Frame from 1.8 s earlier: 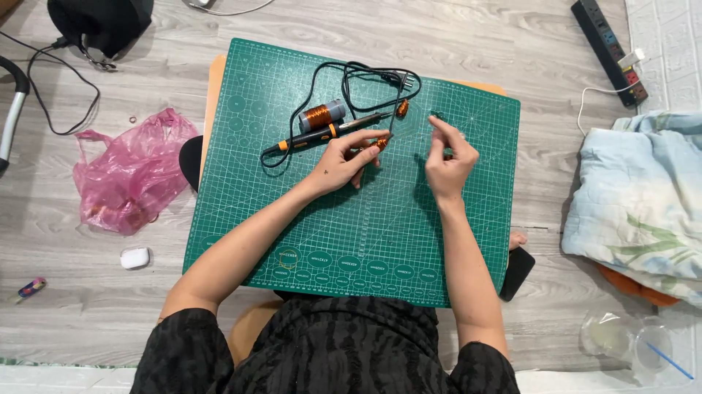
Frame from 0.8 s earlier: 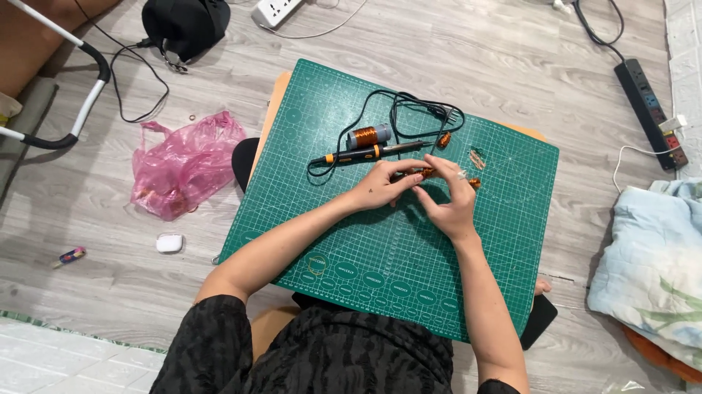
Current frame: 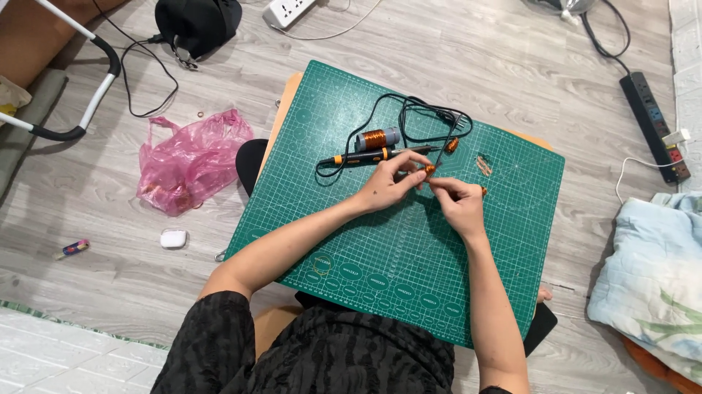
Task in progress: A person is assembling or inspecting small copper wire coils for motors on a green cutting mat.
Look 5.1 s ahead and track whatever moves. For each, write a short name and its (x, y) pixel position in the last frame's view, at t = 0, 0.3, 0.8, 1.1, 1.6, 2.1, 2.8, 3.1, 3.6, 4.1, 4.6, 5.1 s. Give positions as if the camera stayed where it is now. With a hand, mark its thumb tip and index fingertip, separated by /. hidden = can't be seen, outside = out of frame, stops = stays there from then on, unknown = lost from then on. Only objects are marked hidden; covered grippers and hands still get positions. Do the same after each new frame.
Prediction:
dark-handled tool with copper wire coil wound on its shaft: (424, 171) (432, 196) (431, 206) (429, 188) (433, 194) (435, 210) (422, 168) (431, 186) (437, 206) (436, 205) (435, 196) (427, 175)
small copper wire coil: (483, 192) (484, 183) (483, 181) (482, 180) (480, 178) (483, 193) (486, 215) hidden hidden hidden hidden hidden
left hand: (423, 173)/(432, 162) (428, 195)/(438, 184) (427, 209)/(438, 199) (429, 191)/(437, 185) (431, 193)/(440, 189) (432, 212)/(448, 196) (419, 174)/(426, 163) (430, 188)/(438, 180) (435, 212)/(444, 181) (435, 209)/(445, 201) (434, 198)/(443, 190) (424, 179)/(433, 166)
right hand: (433, 183)/(425, 179) (441, 188)/(437, 181) (441, 183)/(446, 187) (443, 182)/(445, 188) (445, 188)/(435, 187) (448, 184)/(455, 186) (436, 190)/(427, 186) (449, 187)/(439, 186) (448, 183)/(447, 180) (453, 182)/(458, 185) (454, 181)/(457, 187) (441, 190)/(436, 186)

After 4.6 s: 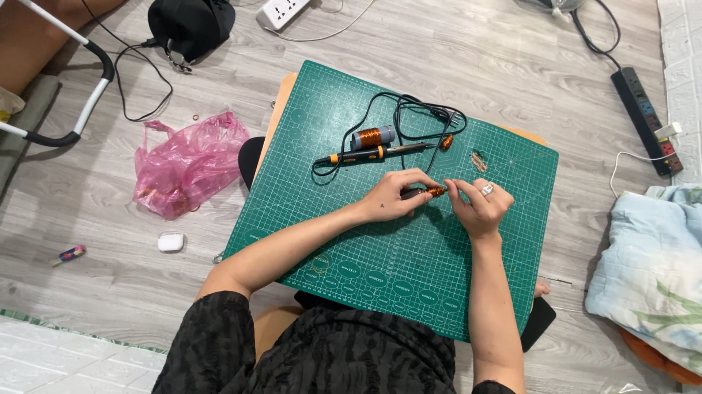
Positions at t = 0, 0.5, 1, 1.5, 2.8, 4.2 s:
dark-handled tool with copper wire coil wound on its shaft: (431, 193) (423, 172) (429, 186) (434, 201) (431, 211) (420, 170)
left hand: (430, 195)/(439, 186) (420, 176)/(429, 163) (426, 189)/(436, 178) (433, 205)/(439, 197) (428, 220)/(441, 185) (418, 174)/(420, 163)
right hand: (449, 177)/(453, 183) (437, 187)/(432, 182) (432, 192)/(425, 193) (434, 189)/(437, 188) (437, 189)/(447, 194) (437, 186)/(423, 179)

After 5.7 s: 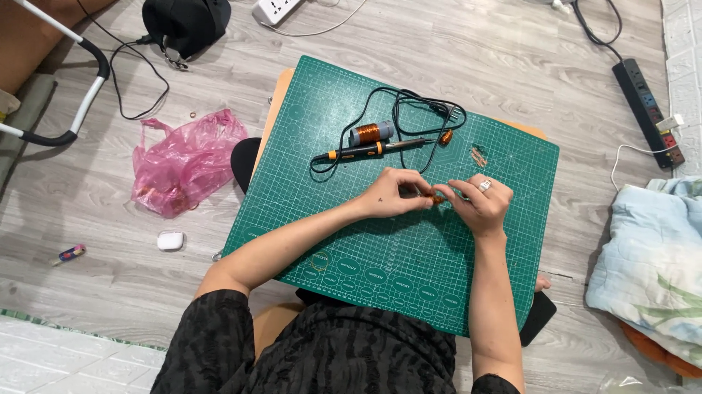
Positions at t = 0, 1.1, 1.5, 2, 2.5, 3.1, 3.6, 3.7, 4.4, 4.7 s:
dark-handled tool with copper wire coil wound on its shaft: (431, 199) (431, 202) (432, 214) (428, 199) (421, 169) (422, 176) (430, 202) (430, 201) (432, 213) (425, 212)
left hand: (433, 203)/(435, 195) (427, 204)/(435, 195) (428, 218)/(437, 172) (429, 200)/(430, 195) (419, 167)/(421, 163) (422, 173)/(423, 171) (428, 203)/(431, 197) (427, 201)/(430, 194) (432, 214)/(433, 208) (428, 222)/(431, 208)
right hand: (440, 181)/(450, 183) (432, 192)/(434, 192) (431, 186)/(439, 188) (433, 184)/(438, 186) (430, 181)/(424, 185) (430, 180)/(425, 183) (435, 181)/(431, 183) (430, 183)/(428, 186) (433, 181)/(431, 182) (439, 178)/(439, 181)

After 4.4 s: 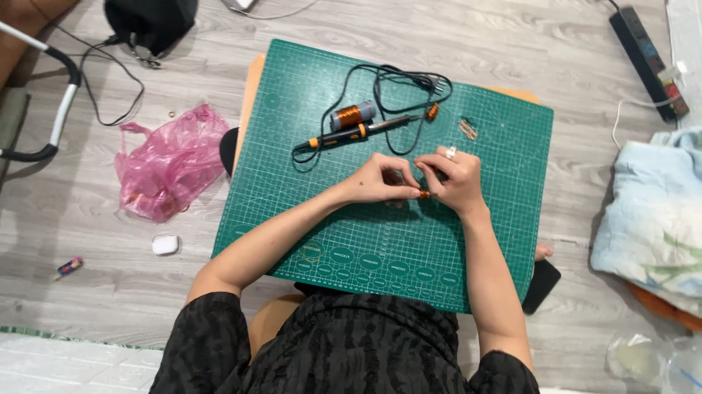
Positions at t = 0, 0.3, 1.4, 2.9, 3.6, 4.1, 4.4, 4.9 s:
dark-handled tool with copper wire coil wound on its shaft: (419, 194) (412, 193) (415, 202) (404, 190) (407, 197) (400, 172) (383, 143) (391, 150)
left hand: (418, 194)/(419, 188) (416, 203)/(418, 188) (419, 210)/(420, 200) (415, 197)/(411, 190) (413, 209)/(424, 162) (411, 179)/(404, 172) (392, 143)/(387, 140) (402, 155)/(396, 147)
right hand: (417, 160)/(415, 161) (422, 156)/(423, 160) (420, 150)/(422, 156) (428, 144)/(427, 148) (431, 147)/(430, 148) (432, 147)/(433, 146) (420, 157)/(417, 157) (411, 167)/(405, 162)

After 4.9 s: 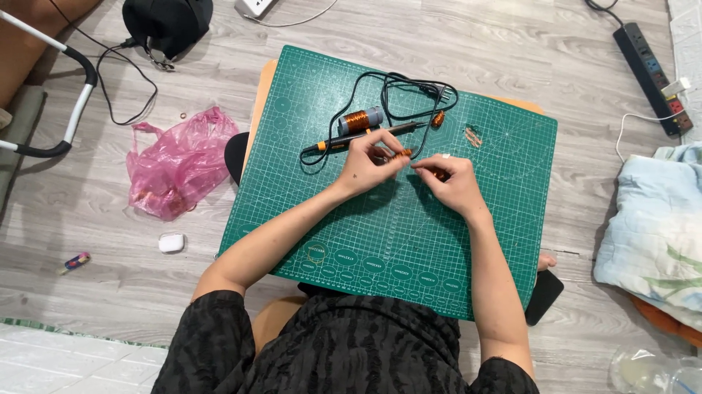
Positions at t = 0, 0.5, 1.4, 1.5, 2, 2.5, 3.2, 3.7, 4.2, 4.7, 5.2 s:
dark-handled tool with copper wire coil wound on its shaft: (398, 153) (412, 194) (400, 154) (399, 148) (404, 169) (416, 183) (414, 174) stops
left hand: (409, 158)/(404, 151) (415, 195)/(411, 192) (415, 159)/(412, 152) (408, 152)/(406, 139) (417, 174)/(417, 160) (419, 180)/(416, 184) (417, 170)/(417, 166) (416, 165)/(413, 165) (417, 168)/(412, 169) (415, 169)/(410, 169) (414, 174)/(415, 171)
right hand: (418, 171)/(412, 166) (424, 158)/(429, 154) (419, 169)/(423, 170) (419, 166)/(422, 168) (425, 166)/(423, 165) (425, 158)/(424, 151) (430, 155)/(434, 145) (423, 164)/(423, 160) (425, 161)/(421, 161) (425, 165)/(420, 165) (423, 175)/(418, 171)

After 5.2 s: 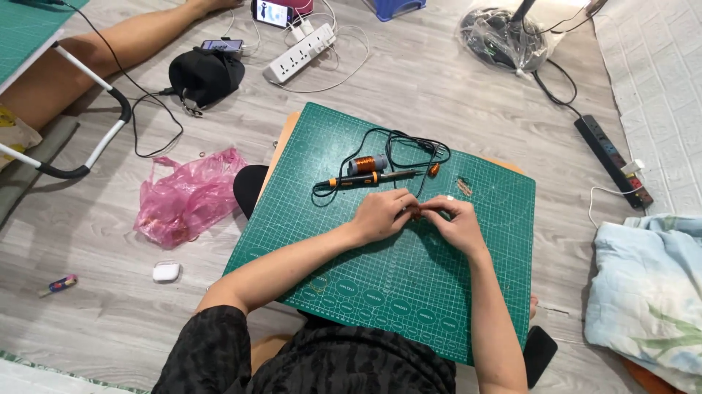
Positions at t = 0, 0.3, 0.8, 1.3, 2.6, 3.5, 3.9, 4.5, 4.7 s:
left hand: (415, 212)/(415, 209) (414, 211)/(414, 210) (419, 215)/(419, 204) (412, 208)/(417, 205) (414, 207)/(412, 207) (414, 205)/(414, 199) (414, 207)/(417, 203) (416, 215)/(416, 212) (416, 240)/(420, 210)
right hand: (422, 212)/(418, 208) (421, 214)/(418, 209) (421, 211)/(415, 205) (422, 209)/(420, 200) (426, 203)/(421, 201) (430, 204)/(423, 195) (429, 207)/(423, 196) (415, 219)/(416, 210) (414, 219)/(420, 208)

